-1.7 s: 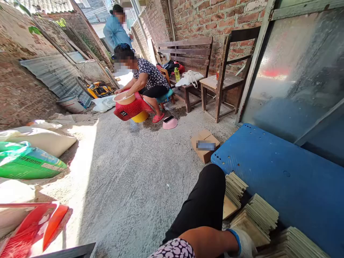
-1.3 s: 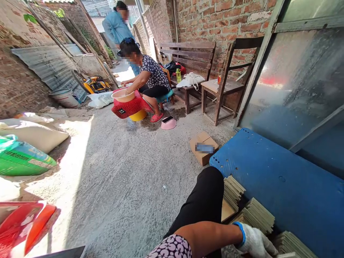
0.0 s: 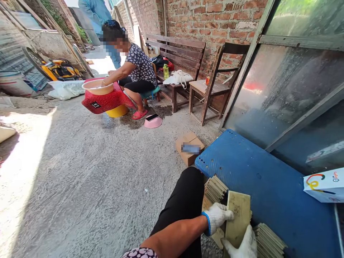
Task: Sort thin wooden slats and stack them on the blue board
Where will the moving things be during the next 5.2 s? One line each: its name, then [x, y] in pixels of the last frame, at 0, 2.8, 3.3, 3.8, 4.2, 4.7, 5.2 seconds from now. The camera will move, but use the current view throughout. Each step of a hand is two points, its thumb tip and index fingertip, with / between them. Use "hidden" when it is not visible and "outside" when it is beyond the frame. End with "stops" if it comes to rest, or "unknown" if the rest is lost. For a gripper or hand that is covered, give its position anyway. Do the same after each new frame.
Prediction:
thin wooden slat: [237, 221] [272, 193] stops
thin wooden slat: hidden hidden hidden [260, 244] [262, 242] [293, 254] [273, 220]
right hand: [224, 235]/[248, 225] [270, 197]/[284, 205] [266, 237]/[300, 256] [259, 250]/outside [263, 253]/outside [293, 252]/outside [278, 222]/[317, 235]

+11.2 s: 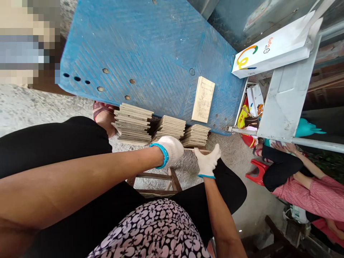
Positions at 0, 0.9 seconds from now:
thin wooden slat: [193, 150] [209, 137]
left hand: [172, 155]/[175, 155] [200, 146]/[194, 151]

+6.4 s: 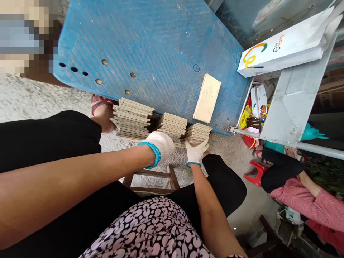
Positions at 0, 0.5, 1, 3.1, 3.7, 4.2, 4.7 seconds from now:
thin wooden slat: [189, 145] [201, 152] [222, 158] [206, 95] [211, 94] stops
thin wooden slat: hidden hidden hidden hidden hidden [190, 143] [198, 147]
right hand: [187, 141]/[209, 140] [201, 150]/[224, 146] [219, 158]/[250, 146] [196, 102]/[214, 100] [210, 114]/[225, 113] [187, 139]/[208, 139] [199, 145]/[220, 142]

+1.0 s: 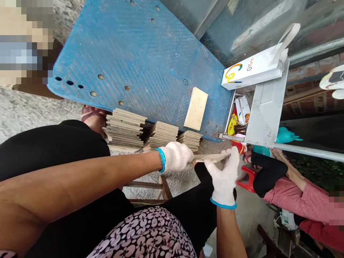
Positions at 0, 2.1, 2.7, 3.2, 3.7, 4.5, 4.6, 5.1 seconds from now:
thin wooden slat: [208, 157] [195, 105] [199, 105] stops
thin wooden slat: hidden hidden hidden [181, 150] [188, 151] [210, 131] [209, 126] [199, 118]
right hand: [207, 160]/[234, 148] [186, 112]/[202, 110] [199, 122]/[213, 121] [179, 147]/[199, 146] [190, 151]/[210, 147] unknown

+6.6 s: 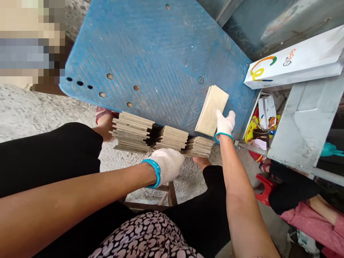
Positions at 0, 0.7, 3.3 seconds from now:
thin wooden slat: hidden [192, 159] [213, 111]
left hand: [179, 168]/[175, 166] [177, 171]/[173, 167] [178, 177]/[184, 170]
right hand: [216, 111]/[228, 113] [190, 153]/[212, 152] [203, 113]/[221, 112]

